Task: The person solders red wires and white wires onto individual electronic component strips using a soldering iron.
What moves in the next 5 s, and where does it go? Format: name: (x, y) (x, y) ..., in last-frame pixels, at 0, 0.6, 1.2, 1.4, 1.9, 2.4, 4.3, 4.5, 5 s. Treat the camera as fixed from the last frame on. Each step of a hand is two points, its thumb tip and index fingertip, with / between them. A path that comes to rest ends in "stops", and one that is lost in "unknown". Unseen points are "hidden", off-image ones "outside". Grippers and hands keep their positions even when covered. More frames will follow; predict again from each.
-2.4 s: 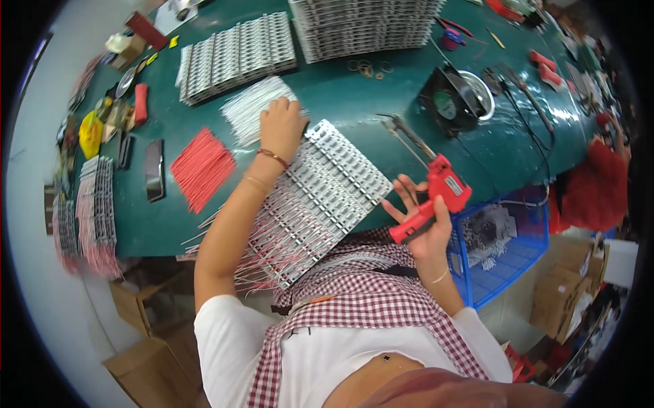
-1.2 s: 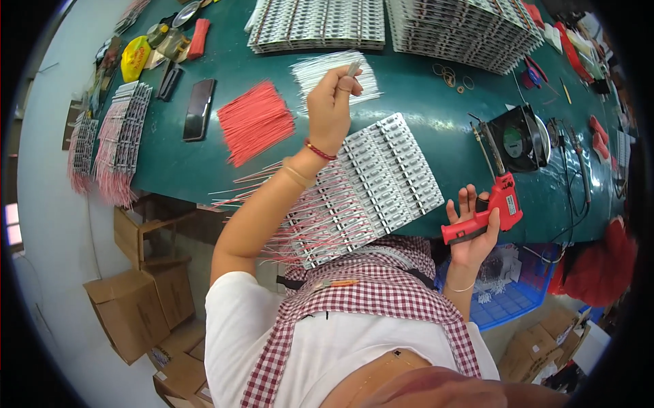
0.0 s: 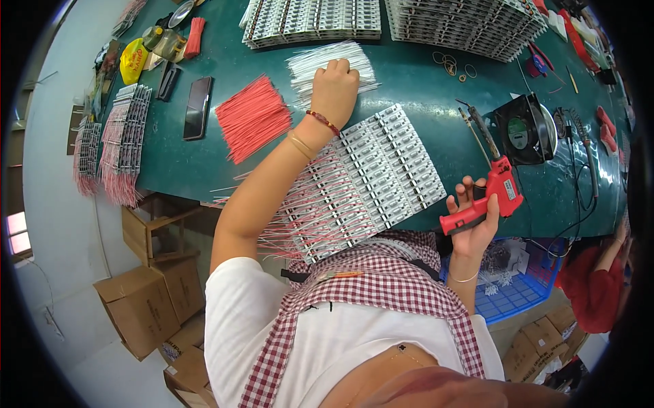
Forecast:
red soldering gun: (501, 187) (499, 183) (499, 187) (487, 182) (470, 186) (439, 173) (441, 189) (450, 188) (437, 191)
small bunch of white wires: hidden (336, 66) (299, 143) (320, 146) (309, 154) (297, 148) (300, 152) stops
left hand: (349, 80)/(354, 77) (339, 70)/(344, 58) (359, 129)/(365, 124) (364, 167)/(373, 159) (350, 166)/(362, 155) (343, 139)/(357, 127) (350, 146)/(361, 135) stops
right hand: (496, 196)/(480, 183) (495, 193)/(478, 181) (492, 198)/(472, 180) (481, 193)/(460, 179) (466, 196)/(446, 186) (420, 191)/(423, 187) (427, 204)/(426, 213) (433, 202)/(430, 214) (413, 211)/(422, 203)

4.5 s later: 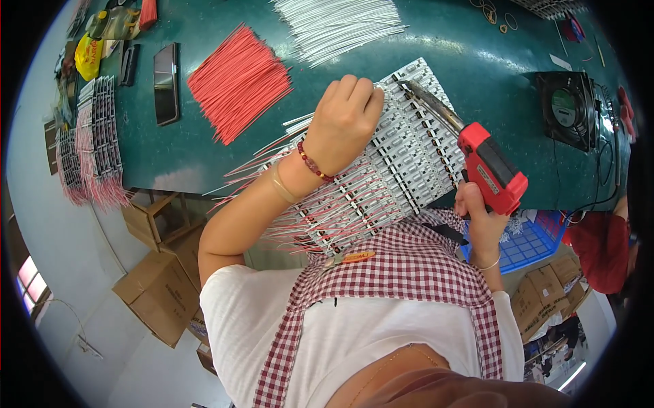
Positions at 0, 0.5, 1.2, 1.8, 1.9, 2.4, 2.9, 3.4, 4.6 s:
red soldering gun: (488, 164) (473, 165) (496, 168) (481, 175) (481, 174) (483, 176) (485, 177) (495, 186) (479, 187)
small bunch of white wires: (301, 123) (302, 122) (248, 139) (305, 127) (306, 125) (308, 126) (309, 128) (310, 133) (312, 136)
left hand: (369, 108)/(381, 92) (369, 109)/(380, 92) (308, 113)/(318, 101) (368, 116)/(385, 103) (370, 116)/(386, 102) (374, 115)/(387, 101) (376, 116)/(387, 103) (376, 124)/(390, 111) (376, 124)/(390, 113)
right hand: (469, 180)/(464, 193) (445, 188)/(454, 177) (470, 187)/(468, 186) (456, 194)/(462, 182) (453, 195)/(461, 182) (451, 197)/(459, 185) (455, 197)/(462, 182) (471, 204)/(471, 179) (450, 208)/(456, 197)

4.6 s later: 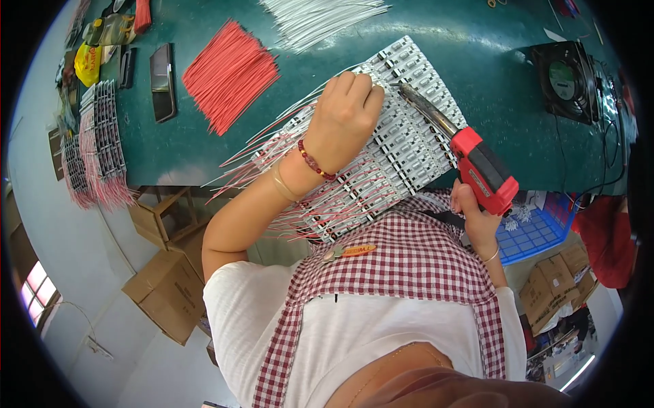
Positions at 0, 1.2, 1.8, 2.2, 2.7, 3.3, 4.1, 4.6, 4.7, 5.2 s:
red soldering gun: (480, 166) (476, 165) (578, 204) (604, 159) (507, 172) (483, 178) (485, 181) (482, 179) (489, 181) (479, 176)
right hand: (451, 189)/(456, 178) (450, 186)/(457, 174) (557, 207)/(551, 176) (597, 155)/(593, 148) (484, 188)/(482, 166) (460, 193)/(460, 196) (457, 195)/(459, 188) (457, 196)/(457, 188) (463, 194)/(459, 186) (453, 193)/(456, 184)

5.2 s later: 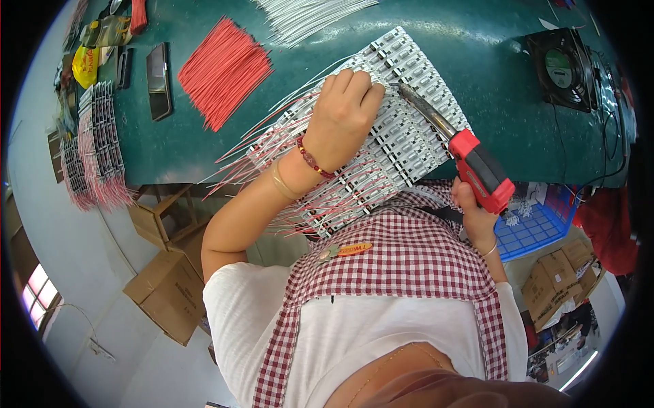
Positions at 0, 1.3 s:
red soldering gun: (477, 167) (500, 173)
right hand: (451, 185)/(454, 176) (476, 190)/(473, 163)

